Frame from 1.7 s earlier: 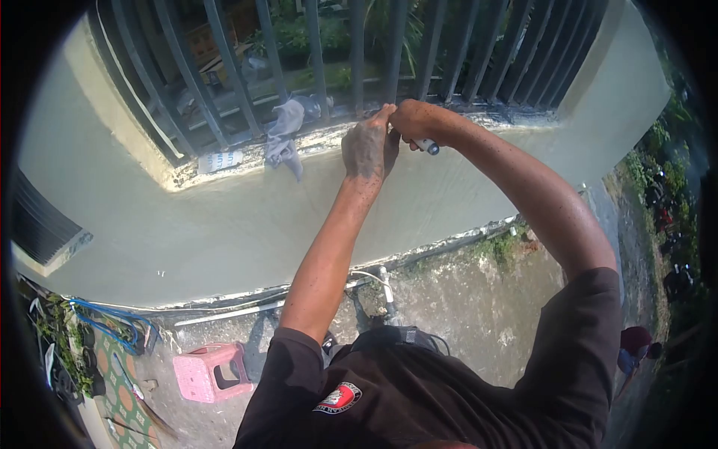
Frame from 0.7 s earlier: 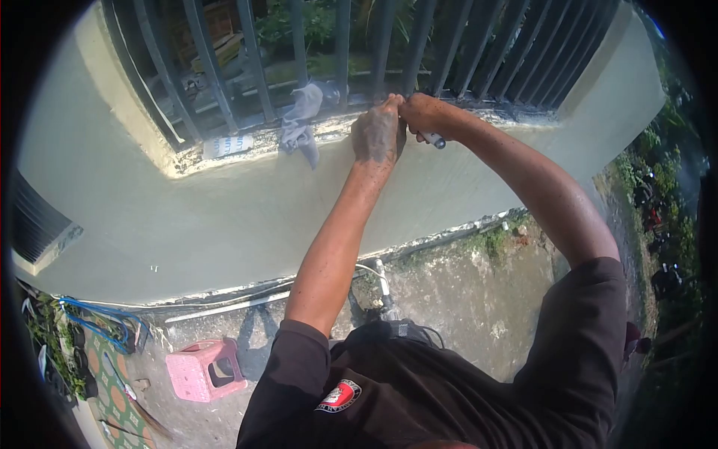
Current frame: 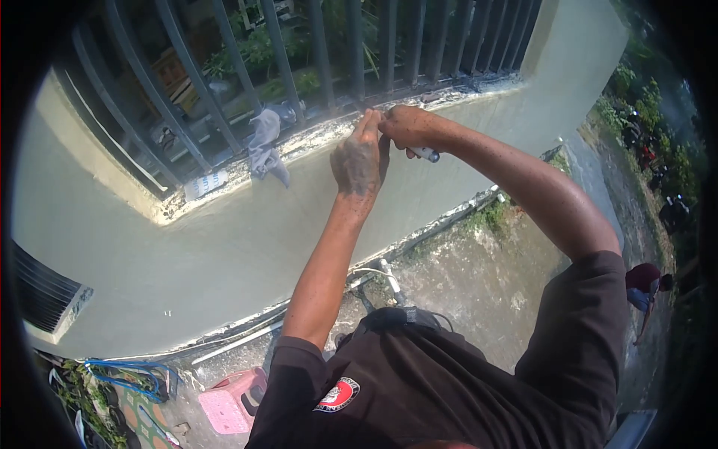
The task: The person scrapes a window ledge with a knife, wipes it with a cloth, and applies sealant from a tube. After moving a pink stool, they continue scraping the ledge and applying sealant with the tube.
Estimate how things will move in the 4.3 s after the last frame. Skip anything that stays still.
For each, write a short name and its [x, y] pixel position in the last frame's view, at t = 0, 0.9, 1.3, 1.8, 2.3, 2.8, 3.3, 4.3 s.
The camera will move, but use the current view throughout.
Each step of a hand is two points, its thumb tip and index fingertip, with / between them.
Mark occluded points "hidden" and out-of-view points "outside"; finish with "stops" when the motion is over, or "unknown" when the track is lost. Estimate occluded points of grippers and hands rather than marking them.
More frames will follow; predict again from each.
steel knife with a silver handle: [422, 150] [395, 103] hidden hidden hidden hidden hidden hidden
left hand: [384, 137]/[374, 116] [402, 136]/[381, 102] [396, 122]/[381, 91] [398, 121]/[381, 87] [395, 122]/[378, 89] [386, 136]/[373, 100] [393, 143]/[377, 102] [392, 139]/[374, 96]
right hand: [380, 126]/[393, 142] [410, 115]/[412, 108] [405, 110]/[409, 105] [406, 110]/[410, 102] [399, 115]/[405, 105] [398, 118]/[401, 111] [401, 123]/[406, 114] [402, 112]/[403, 109]

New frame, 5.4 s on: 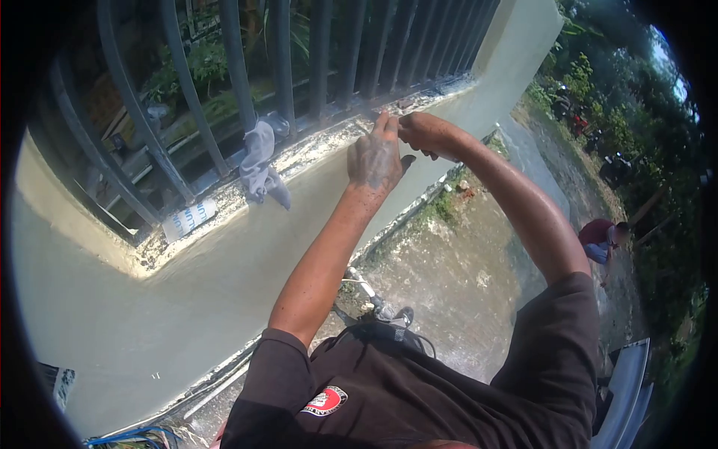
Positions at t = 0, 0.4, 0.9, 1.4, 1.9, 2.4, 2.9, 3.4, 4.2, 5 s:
steel knife with a silver handle: [399, 123] hidden hidden hidden hidden hidden hidden [432, 105] [452, 157] [435, 181]
left hand: [410, 160]/[391, 118] [426, 137]/[406, 99] [410, 126]/[388, 90] [415, 134]/[391, 97] [407, 120]/[392, 87] [413, 133]/[395, 100] [409, 136]/[390, 99] [446, 141]/[431, 107] [369, 235]/[352, 226] [427, 357]/[429, 365]
right hand: [392, 126]/[404, 139] [423, 110]/[414, 100] [408, 107]/[408, 100] [411, 114]/[412, 107] [409, 104]/[411, 98] [401, 108]/[404, 113] [390, 102]/[404, 114] [445, 117]/[443, 110] [456, 169]/[456, 172] [441, 188]/[440, 187]

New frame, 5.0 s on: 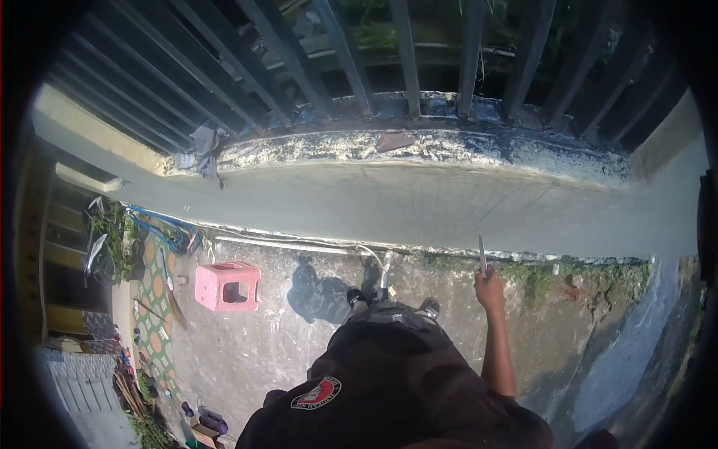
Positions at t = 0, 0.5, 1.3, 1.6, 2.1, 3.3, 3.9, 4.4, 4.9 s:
steel knife with a silver handle: [482, 258] [424, 257] [261, 295] [231, 294] [196, 267] [154, 306] [142, 272] [151, 255] [143, 249]
left hand: [321, 363]/[319, 368] [303, 357]/[308, 361] [262, 379]/[269, 379] [267, 390]/[274, 393] [231, 370]/[238, 372] [178, 357]/[183, 358] [165, 336]/[168, 339] [154, 303]/[156, 303] [146, 252]/[149, 254]
right hand: [478, 272]/[483, 269] [423, 273]/[431, 267] [265, 307]/[268, 294] [235, 303]/[236, 292] [198, 272]/[198, 264] [155, 307]/[155, 303] [144, 275]/[144, 270] [150, 262]/[152, 257] [142, 250]/[144, 245]

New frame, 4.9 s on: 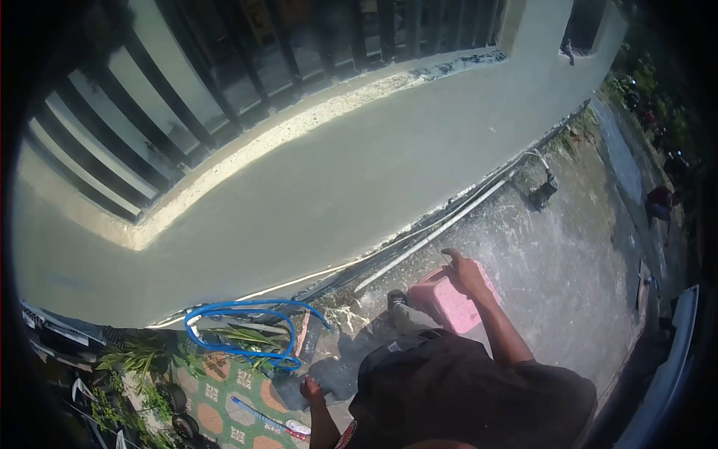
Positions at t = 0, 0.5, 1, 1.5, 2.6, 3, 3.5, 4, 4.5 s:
steel knife with a silver handle: [447, 263] [516, 88] [501, 56] [492, 56] stops
left hand: [306, 374]/[309, 375] [271, 201]/[267, 194] [411, 78]/[408, 63] [484, 17]/outside outside outside outside [466, 0]/outside outside
right hand: [448, 265]/[447, 250] [513, 85]/[511, 75] [503, 60]/[495, 53] [496, 60]/[486, 51] [488, 52]/[485, 53] [485, 51]/[481, 49] [487, 53]/[498, 68] [482, 45]/[497, 66] [485, 50]/[487, 54]

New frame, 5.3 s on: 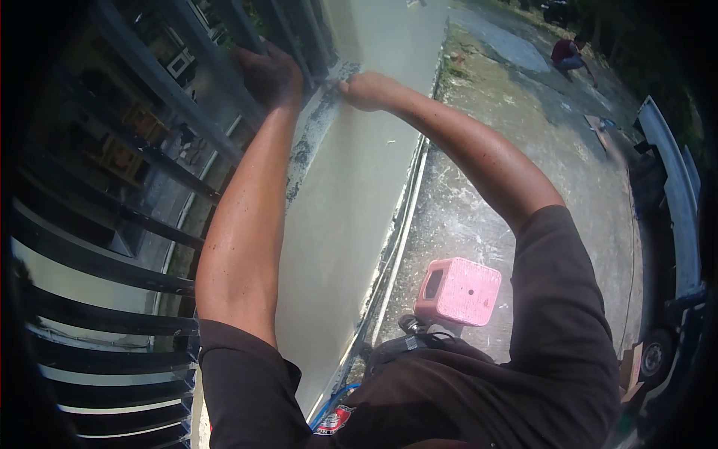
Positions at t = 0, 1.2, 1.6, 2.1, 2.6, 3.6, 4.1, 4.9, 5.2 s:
steel knife with a silver handle: [340, 86] [438, 252] [401, 274] [292, 345] [312, 312] hidden [115, 136] [81, 70] [155, 149]
left hand: [266, 37]/[245, 48] [361, 303]/[360, 300] [304, 432]/[308, 432] outside [311, 441]/[311, 438] [66, 291]/[64, 288] [62, 307]/[62, 293] [65, 300]/[66, 292] [64, 301]/[62, 292]
right hand: [331, 84]/[351, 93] [447, 263]/[442, 257] [408, 289]/[402, 283] [310, 365]/[297, 334] [334, 328]/[326, 315] unknown

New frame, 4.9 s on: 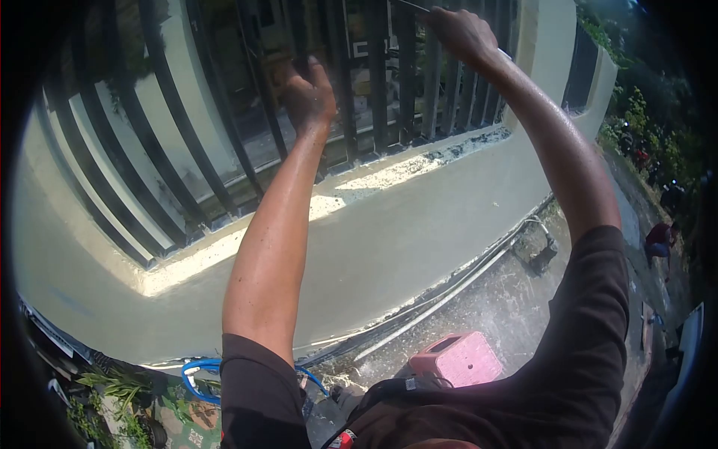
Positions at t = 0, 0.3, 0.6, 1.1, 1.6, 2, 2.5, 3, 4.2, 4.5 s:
steel knife with a silver handle: [421, 9] [420, 74] [414, 72] outside [423, 15] [423, 121] [517, 18] [499, 31] [493, 54] [491, 60]
right hand: [431, 23]/[432, 20] [425, 81]/[434, 77] [422, 76]/[436, 74] outside [424, 25]/[428, 21] [423, 121]/[437, 116] outside [424, 6]/[426, 4] [428, 13]/[435, 12] [411, 31]/[424, 25]

